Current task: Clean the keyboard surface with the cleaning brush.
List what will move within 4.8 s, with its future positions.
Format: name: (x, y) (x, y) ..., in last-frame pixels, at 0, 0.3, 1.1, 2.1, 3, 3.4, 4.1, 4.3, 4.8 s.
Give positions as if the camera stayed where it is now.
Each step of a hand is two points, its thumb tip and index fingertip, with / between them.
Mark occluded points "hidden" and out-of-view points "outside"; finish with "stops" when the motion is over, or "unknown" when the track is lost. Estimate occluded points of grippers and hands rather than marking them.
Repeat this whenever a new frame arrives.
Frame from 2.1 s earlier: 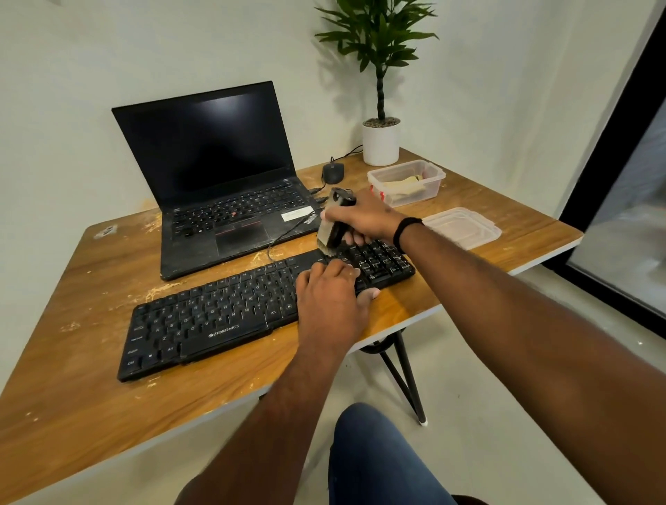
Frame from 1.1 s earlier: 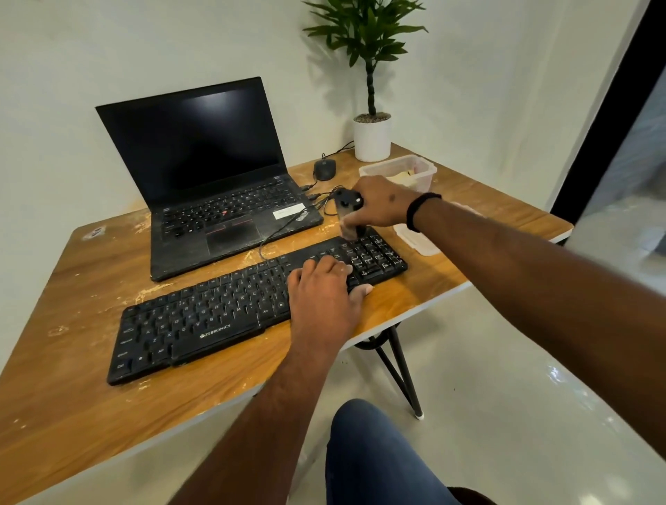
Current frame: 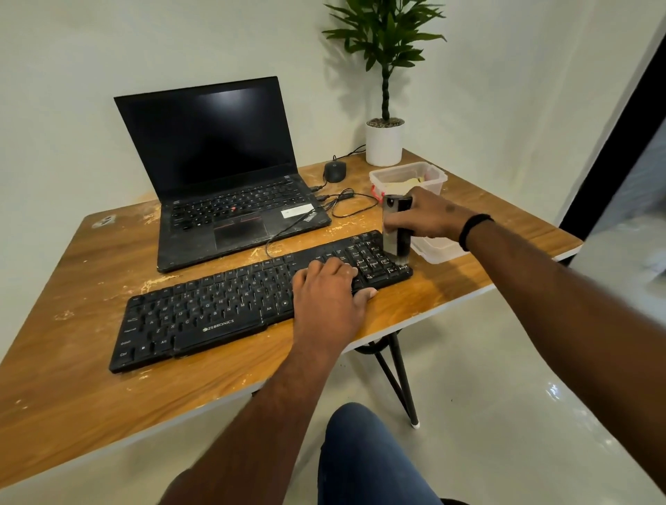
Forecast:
black and grey cleaning brush: (396, 226) (401, 228) (416, 241) (427, 246) (390, 227) (377, 216) (374, 229) (379, 235) (384, 244)
right hand: (383, 222)/(393, 224) (384, 227)/(395, 229) (402, 235)/(411, 243) (412, 237)/(420, 254) (375, 222)/(382, 222) (363, 218)/(376, 221) (356, 228)/(371, 229) (360, 235)/(370, 234) (363, 242)/(377, 242)

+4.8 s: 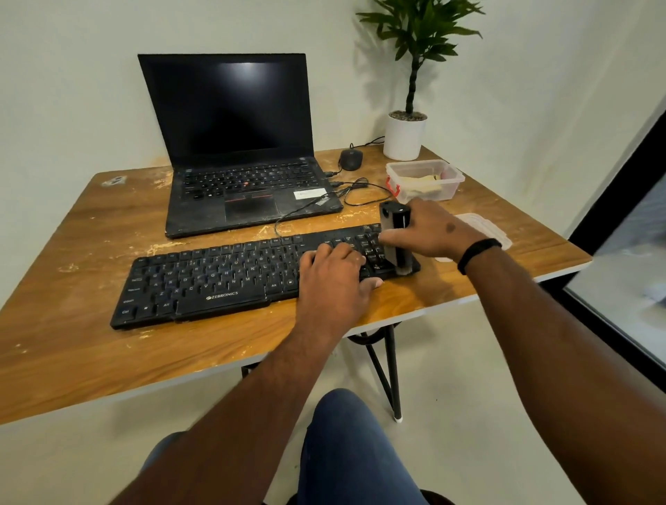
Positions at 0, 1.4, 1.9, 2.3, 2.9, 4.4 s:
black and grey cleaning brush: (396, 235) (416, 240) (403, 229) (393, 224) (378, 222) (361, 222)
right hand: (376, 231)/(390, 232) (404, 228)/(407, 243) (385, 225)/(394, 229) (374, 221)/(380, 220) (361, 217)/(372, 215) (346, 228)/(364, 231)

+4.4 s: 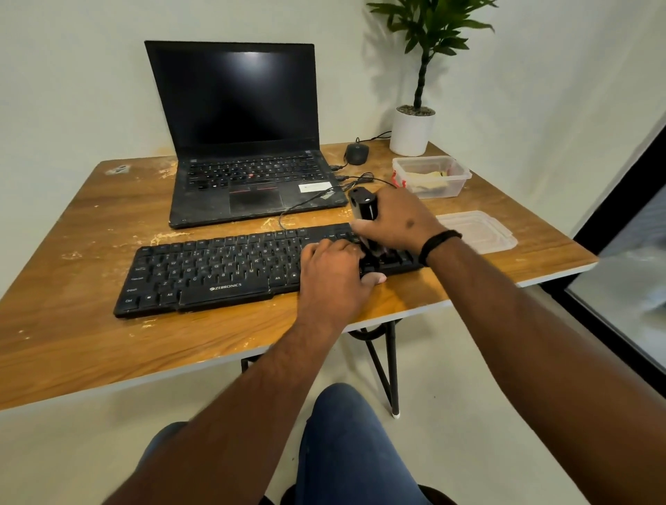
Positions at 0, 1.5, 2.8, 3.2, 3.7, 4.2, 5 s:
black and grey cleaning brush: (366, 217) (416, 228) (385, 201) (395, 216) (413, 227) (414, 226) (377, 217)
right hand: (352, 222)/(370, 225) (397, 220)/(409, 231) (370, 203)/(382, 203) (379, 208)/(387, 209) (396, 219)/(402, 221) (396, 224)/(401, 218) (355, 217)/(368, 226)

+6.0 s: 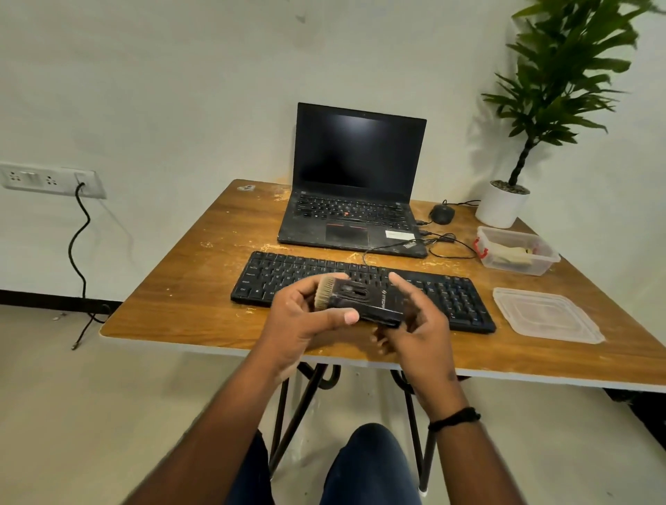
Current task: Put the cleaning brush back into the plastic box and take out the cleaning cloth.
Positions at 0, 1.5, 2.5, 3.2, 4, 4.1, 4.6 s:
black and grey cleaning brush: (362, 300) (377, 261) (554, 306) (548, 309) stops
pale yellow cleaning cloth: (511, 253) (511, 253) (511, 253) (511, 253) (513, 238) (515, 231) (524, 186)
left hand: (358, 319)/(347, 279) (355, 281)/(355, 236) (558, 311)/(539, 293) (548, 319)/(527, 296) (503, 244)/(501, 242) (506, 240)/(505, 241) (519, 185)/(513, 184)
right hand: (377, 321)/(392, 272) (374, 257)/(397, 235) (584, 303)/(586, 303) (570, 308)/(581, 303) (505, 248)/(508, 248) (505, 246)/(511, 244) (514, 190)/(524, 190)

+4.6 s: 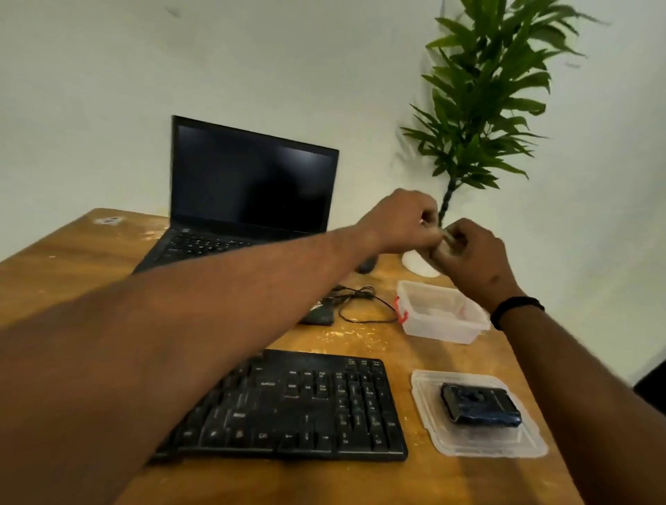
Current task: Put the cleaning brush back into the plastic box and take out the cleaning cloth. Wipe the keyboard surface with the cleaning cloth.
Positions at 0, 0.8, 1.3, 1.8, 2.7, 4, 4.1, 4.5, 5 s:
pale yellow cleaning cloth: (442, 239) (17, 362) outside (37, 327) outside outside outside (8, 415) (68, 331)
left hand: (435, 239)/(430, 236) outside (4, 465)/outside (8, 466)/outside (4, 465)/outside outside/(15, 306) (12, 459)/(17, 307) (3, 468)/(25, 309) (1, 481)/(30, 312)
right hand: (431, 244)/(444, 245) (12, 355)/(37, 350) (6, 342)/outside (64, 321)/(55, 317) (5, 421)/outside outside outside (8, 433)/(18, 406) (96, 336)/(93, 319)

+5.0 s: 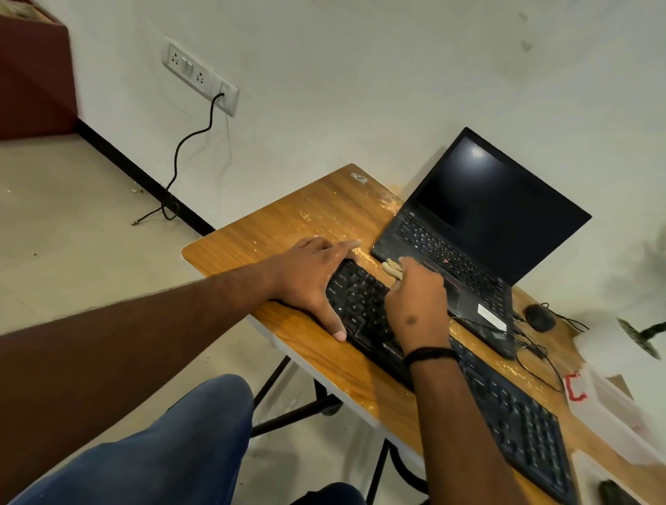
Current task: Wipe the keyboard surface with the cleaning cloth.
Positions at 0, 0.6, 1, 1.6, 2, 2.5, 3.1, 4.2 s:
pale yellow cleaning cloth: (393, 270) (383, 263) (375, 267) (374, 262) (361, 263) (404, 268) (373, 303) (361, 304)
right hand: (405, 281)/(397, 267) (386, 276)/(375, 262) (376, 286)/(378, 271) (360, 291)/(363, 269) (368, 269)/(360, 263) (416, 273)/(402, 261) (391, 302)/(367, 292) (358, 323)/(359, 299)

